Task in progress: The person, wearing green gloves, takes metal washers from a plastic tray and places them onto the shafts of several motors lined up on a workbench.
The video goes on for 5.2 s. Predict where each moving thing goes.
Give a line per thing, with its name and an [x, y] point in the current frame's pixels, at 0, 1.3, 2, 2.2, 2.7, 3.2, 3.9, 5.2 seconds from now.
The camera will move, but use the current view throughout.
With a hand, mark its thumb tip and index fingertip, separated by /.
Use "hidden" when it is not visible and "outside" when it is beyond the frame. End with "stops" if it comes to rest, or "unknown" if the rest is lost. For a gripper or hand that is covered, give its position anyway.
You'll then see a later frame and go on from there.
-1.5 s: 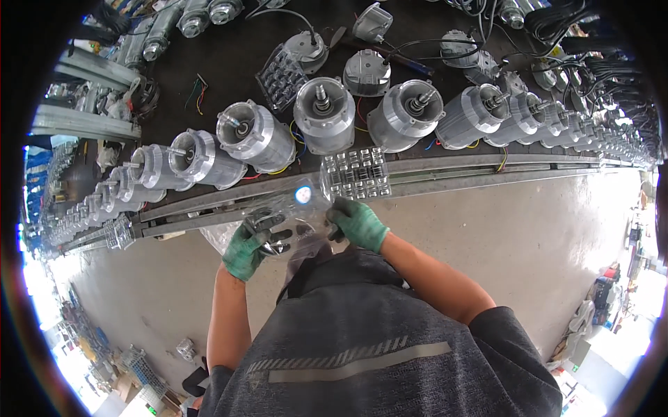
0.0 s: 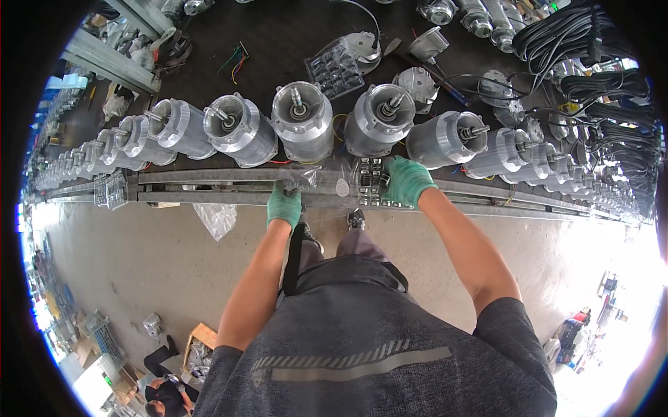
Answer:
left hand: [295, 189]/[289, 179] [303, 172]/[290, 177] [299, 179]/[294, 181] stops
right hand: [384, 186]/[391, 171] [404, 183]/[402, 175] [381, 193]/[379, 177] [344, 202]/[340, 188] [397, 187]/[395, 175] [390, 187]/[394, 177] [381, 186]/[377, 175] [319, 206]/[328, 187]

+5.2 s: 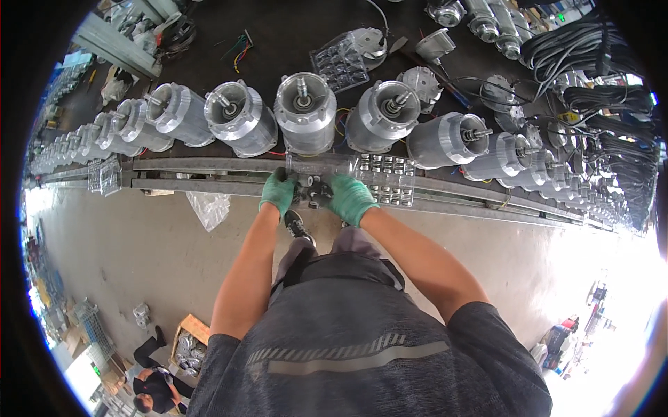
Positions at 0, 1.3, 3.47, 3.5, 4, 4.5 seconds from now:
clear blister tray of metal washers: [384, 180] [427, 199] [212, 233] [208, 233] [173, 226] [167, 215]
clear plastic tray lid: [318, 182] [342, 181] [348, 181] stops
left hand: [296, 175]/[297, 172] [314, 175]/[303, 169] [167, 233]/[219, 184] [164, 235]/[217, 184] [145, 223]/[195, 174] [133, 218]/[175, 180]
right hand: [316, 199]/[325, 181] [447, 206]/[441, 190] [335, 89]/[334, 78] [336, 84]/[335, 76] [345, 82]/[341, 68] [344, 97]/[339, 85]

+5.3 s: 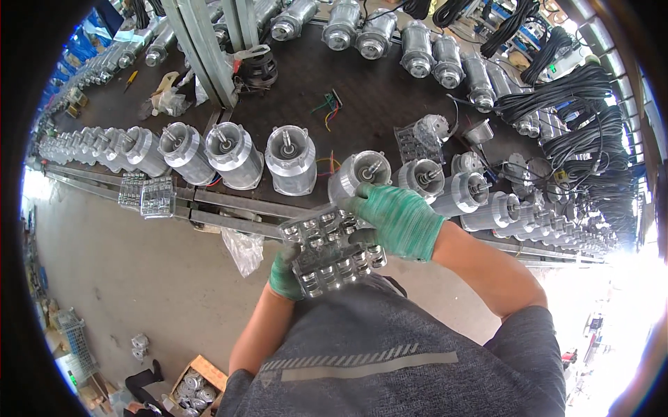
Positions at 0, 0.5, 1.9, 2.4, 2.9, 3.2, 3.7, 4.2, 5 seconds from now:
clear blister tray of metal washers: [332, 250] [325, 247] [284, 247] [275, 253] [283, 229] [264, 228] [220, 232] [207, 226] [186, 240]
metal washer: hidden [386, 159] [373, 167] hidden hidden hidden hidden hidden hidden
metal washer: hidden hidden hidden hidden [292, 149] [292, 136] [300, 133] [305, 142] hidden
left hand: [289, 247]/[335, 216] [279, 245]/[326, 213] [232, 235]/[293, 212] [237, 242]/[283, 222] [241, 229]/[280, 201] [221, 230]/[266, 200] [180, 228]/[232, 205] [169, 219]/[220, 199] [154, 228]/[198, 207]
right hand: [356, 240]/[345, 203] [384, 156]/[388, 164] [378, 172]/[381, 164] [291, 244]/[279, 211] [292, 164]/[295, 150] [292, 135]/[301, 143] [304, 138]/[306, 128] [310, 146]/[311, 133] [194, 228]/[176, 194]

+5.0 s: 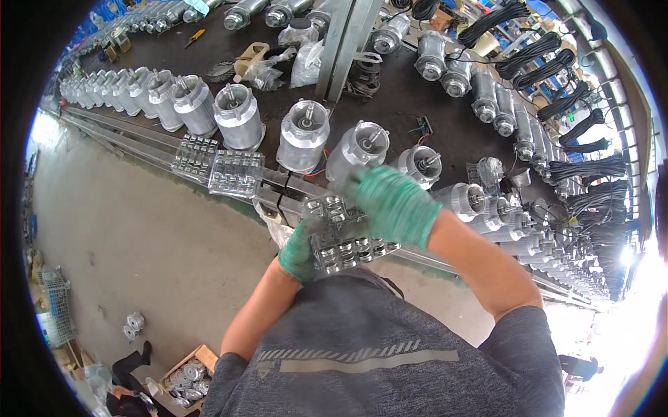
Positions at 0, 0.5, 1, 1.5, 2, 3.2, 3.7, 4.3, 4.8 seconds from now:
clear blister tray of metal washers: [348, 231] [326, 226] [317, 220] [318, 208] [302, 199] [232, 180] [238, 176] [235, 166] [233, 173]
metal washer: hidden [370, 151] [386, 132] [376, 137] [368, 144] hidden hidden hidden hidden
left hand: [316, 212]/[354, 200] [291, 211]/[328, 206] [280, 204]/[322, 197] [281, 194]/[324, 186] [256, 190]/[299, 170] [183, 176]/[226, 157] [191, 169]/[237, 156] [190, 159]/[242, 147] [190, 167]/[243, 152]
right hand: [353, 220]/[339, 181] [362, 170]/[367, 150] [385, 131]/[382, 138] [391, 142]/[383, 133] [373, 143]/[372, 132] [318, 105]/[317, 114] [334, 119]/[330, 111] [337, 122]/[334, 120] [321, 125]/[327, 123]

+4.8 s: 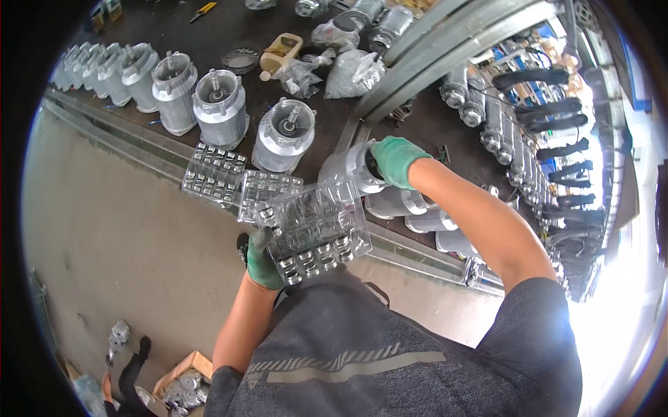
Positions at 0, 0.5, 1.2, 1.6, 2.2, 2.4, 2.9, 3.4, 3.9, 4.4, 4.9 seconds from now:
clear blister tray of metal washers: [314, 230] [260, 212] [245, 220] [225, 216] [177, 168] [172, 163] [185, 154] [185, 158] [168, 153] [168, 146] [146, 132]
metal washer: hidden hidden [294, 178] [309, 108] [319, 112] [316, 121] [309, 128] [310, 133] hidden hidden hidden
left hand: [259, 225]/[310, 195] [209, 205]/[263, 186] [189, 208]/[240, 186] [168, 206]/[220, 180] [136, 146]/[189, 143] [134, 139]/[189, 140] [145, 129]/[198, 132] [142, 133]/[198, 137] [129, 132]/[187, 130] [139, 123]/[182, 127] [116, 116]/[155, 113]
right hand: [381, 164]/[383, 160] [306, 247]/[288, 215] [295, 200]/[299, 170] [309, 98]/[304, 114] [313, 118]/[321, 107] [318, 126]/[322, 118] [309, 129]/[315, 121] [316, 133]/[322, 122] [304, 121]/[314, 117] [175, 186]/[173, 149] [219, 71]/[227, 75]

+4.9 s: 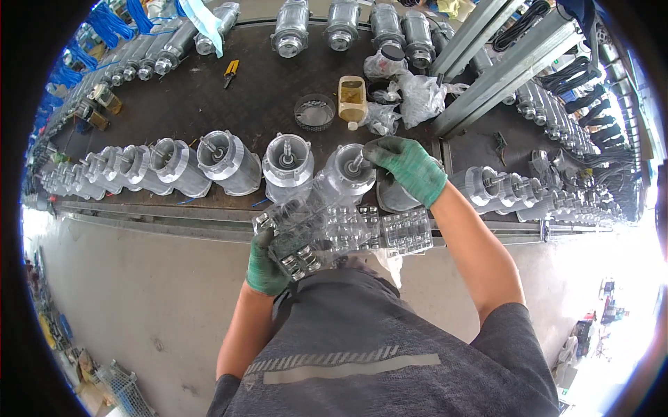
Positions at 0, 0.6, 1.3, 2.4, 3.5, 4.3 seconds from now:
clear blister tray of metal washers: [308, 227] [300, 225] [286, 218] [239, 234] [243, 224] [232, 227]
metal washer: hidden hidden hidden [285, 150] [305, 151] hidden
left hand: [265, 225]/[295, 203] [255, 219]/[295, 205] [240, 209]/[282, 195] [208, 227]/[236, 216] [207, 225]/[246, 205] [207, 226]/[233, 203]
right hand: [366, 153]/[363, 151] [372, 159]/[372, 150] [369, 164]/[370, 154] [277, 160]/[290, 157] [323, 149]/[315, 141] [233, 202]/[217, 174]

